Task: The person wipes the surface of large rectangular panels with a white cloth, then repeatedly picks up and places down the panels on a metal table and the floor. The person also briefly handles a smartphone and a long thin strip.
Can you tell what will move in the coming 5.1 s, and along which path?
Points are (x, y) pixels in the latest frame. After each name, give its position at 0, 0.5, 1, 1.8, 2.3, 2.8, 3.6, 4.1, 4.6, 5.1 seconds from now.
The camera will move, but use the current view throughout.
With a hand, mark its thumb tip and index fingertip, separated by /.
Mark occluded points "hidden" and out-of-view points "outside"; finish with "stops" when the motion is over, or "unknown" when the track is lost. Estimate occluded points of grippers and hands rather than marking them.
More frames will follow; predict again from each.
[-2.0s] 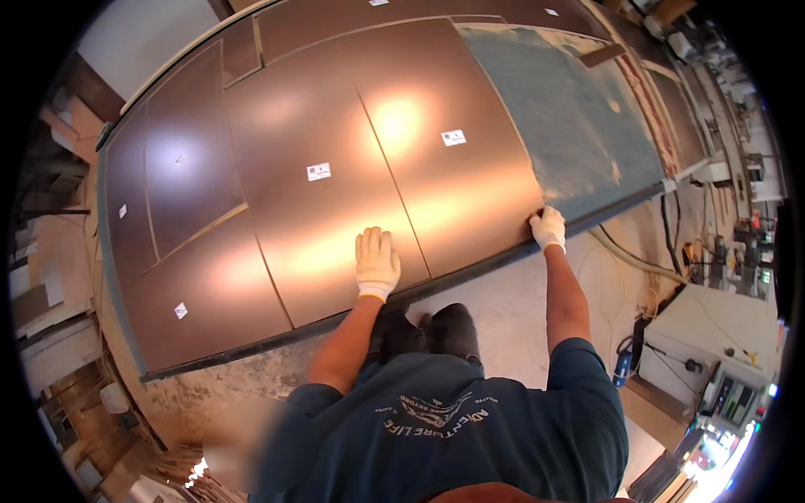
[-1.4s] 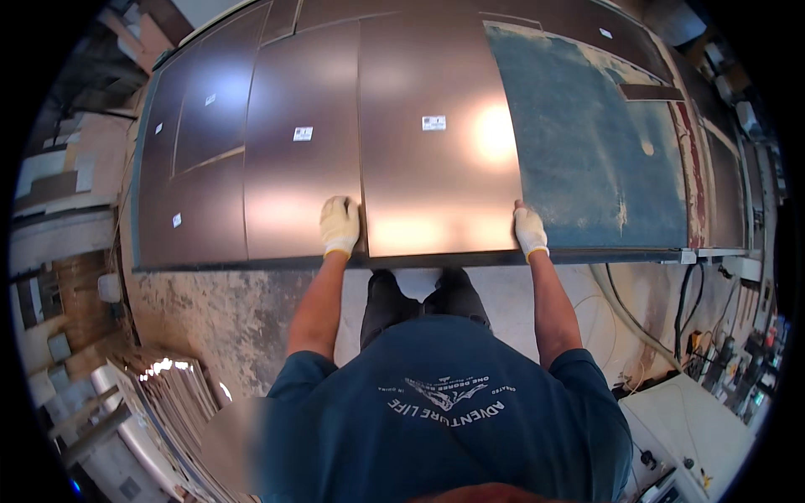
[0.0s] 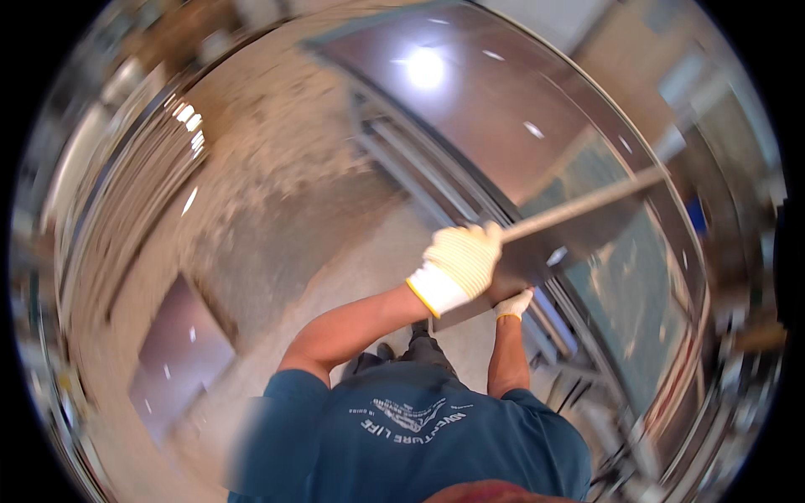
brown laminated panel with white label: (553, 251) (413, 154) (164, 230) (120, 373) (114, 379) (139, 404) (140, 395) stops
left hand: (499, 255)/(489, 244) (254, 331)/(239, 323) (153, 386)/(147, 388) (131, 461)/(125, 461) (118, 436)/(122, 438) (136, 436)/(142, 439) (166, 446)/(170, 449) (158, 428)/(158, 431) (170, 405)/(168, 401) (232, 338)/(234, 325)
right hand: (519, 287)/(516, 282) (369, 207)/(368, 194) (187, 247)/(186, 251) (125, 354)/(125, 358) (124, 365)/(127, 365) (142, 387)/(149, 387) (184, 417)/(188, 417) (223, 484)/(224, 481) (215, 456)/(222, 450) (279, 474)/(278, 472)

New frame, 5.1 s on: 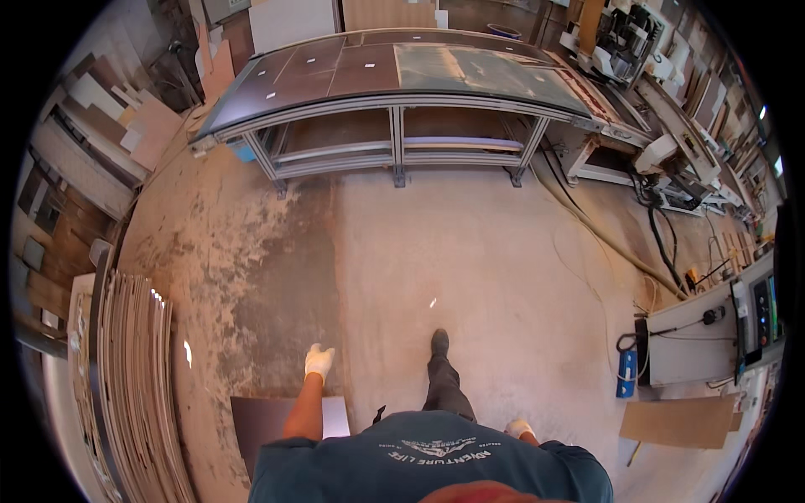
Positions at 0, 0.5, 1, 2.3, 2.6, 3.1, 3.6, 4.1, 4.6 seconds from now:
brown laminated panel with white label: (367, 68) (367, 68) (367, 68) (375, 66) (386, 89) (397, 118) (405, 195) (364, 378) outside
left hand: (331, 351)/(321, 346) (337, 330)/(337, 338) (314, 143)/(311, 145) (317, 98)/(314, 100) (342, 119)/(342, 131) (354, 162)/(354, 174) (390, 258)/(392, 277) (419, 434)/(431, 434) outside
right hand: (504, 422)/(501, 426) (460, 213)/(466, 211) (400, 110)/(404, 108) (410, 89)/(411, 101) (422, 115)/(423, 129) (445, 157)/(443, 168) (459, 179)/(460, 192) (384, 306)/(394, 310) (324, 479)/(329, 470)

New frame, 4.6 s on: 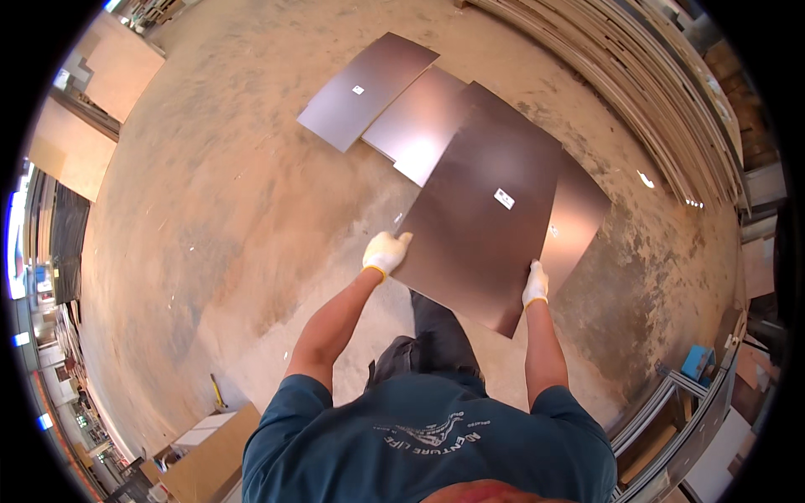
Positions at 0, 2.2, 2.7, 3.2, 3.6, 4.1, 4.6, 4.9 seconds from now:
brown laminated panel with white label: (488, 204) (436, 119) stops
left hand: (408, 236)/(393, 245) (289, 296)/(287, 292) (479, 318)/(477, 313) (599, 380)/(600, 376) (647, 432)/(646, 425) (715, 380)/(718, 370) (723, 368)/(723, 360) (727, 368)/(729, 359)
right hand: (534, 260)/(528, 264) (355, 426)/(352, 426) (526, 437)/(528, 429) (492, 484)/(489, 483) (578, 491)/(575, 487) (653, 466)/(650, 469) (655, 465)/(648, 469) (652, 472)/(647, 471)

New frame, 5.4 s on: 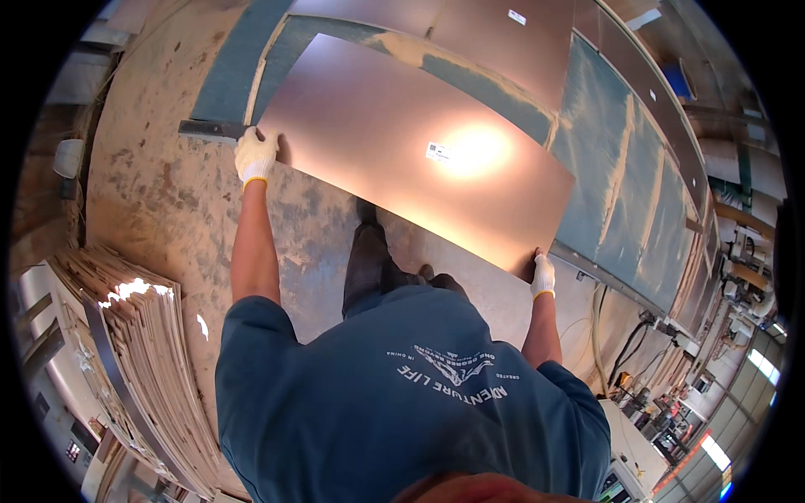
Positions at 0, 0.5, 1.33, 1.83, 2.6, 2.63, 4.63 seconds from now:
long brown laminated panel with white label: (430, 151) (454, 217) (389, 416) (351, 476) (331, 477) (328, 475) (318, 464)
left hand: (273, 131)/(251, 128) (450, 287)/(464, 278) (404, 432)/(401, 424) (392, 479)/(393, 469) (360, 485)/(366, 481) (356, 483)/(362, 480) (413, 452)/(415, 452)
right hand: (537, 249)/(532, 251) (502, 296)/(495, 303) (429, 355)/(427, 337) (337, 429)/(338, 422) (321, 443)/(323, 434) (318, 441)/(320, 432) (478, 427)/(482, 424)

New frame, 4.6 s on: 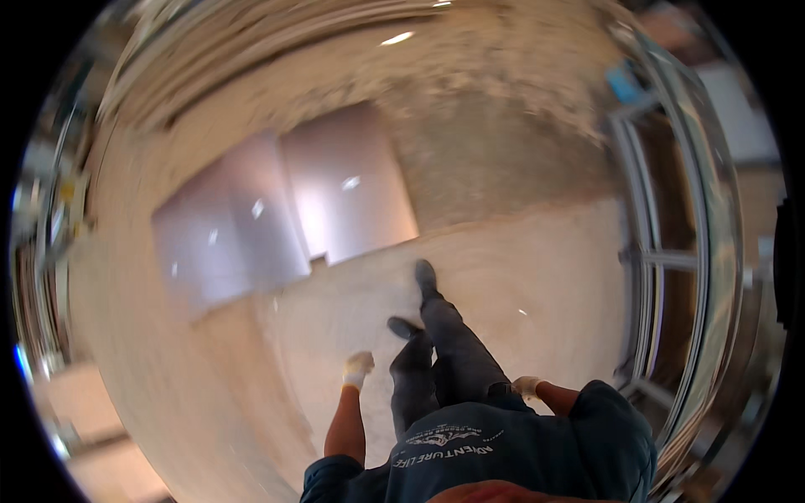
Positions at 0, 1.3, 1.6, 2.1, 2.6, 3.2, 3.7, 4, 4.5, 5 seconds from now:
brown laminated panel with white label: hidden (715, 154) (715, 154) (715, 154) (715, 155) (721, 157) (707, 180) (697, 195) (665, 194) (555, 245)
left hand: (371, 358)/(371, 362) (628, 167)/(625, 166) (668, 132)/(666, 134) (684, 111)/(684, 109) (691, 113)/(693, 112) (698, 130)/(691, 125) (681, 144)/(673, 146) (670, 159)/(658, 160) (630, 179)/(615, 186) (511, 306)/(499, 317)
right hand: (510, 391)/(514, 394) (692, 251)/(688, 246) (709, 218)/(706, 217) (710, 189)/(708, 193) (714, 193)/(712, 201) (726, 198)/(718, 205) (705, 233)/(694, 236) (688, 255)/(676, 258) (672, 251)/(662, 253) (599, 256)/(594, 264)

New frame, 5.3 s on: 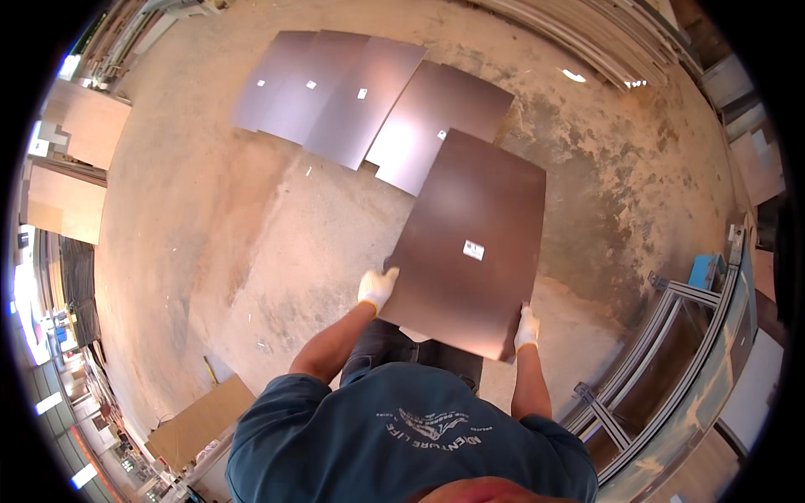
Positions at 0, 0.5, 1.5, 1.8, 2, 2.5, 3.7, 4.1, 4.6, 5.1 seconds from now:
brown laminated panel with white label: (470, 249) (437, 134) (426, 136) (426, 136) (426, 136) (426, 136) hidden hidden hidden hidden
left hand: (395, 267)/(385, 275) (383, 152)/(375, 162) (371, 267)/(372, 273) (378, 266)/(378, 272) (373, 291)/(369, 292) (439, 312)/(437, 304) outside outside outside outside
right hand: (523, 300)/(519, 304) (487, 180)/(483, 187) (452, 195)/(453, 199) (473, 306)/(474, 306) (457, 388)/(454, 389) (470, 425)/(467, 423) outside outside outside outside

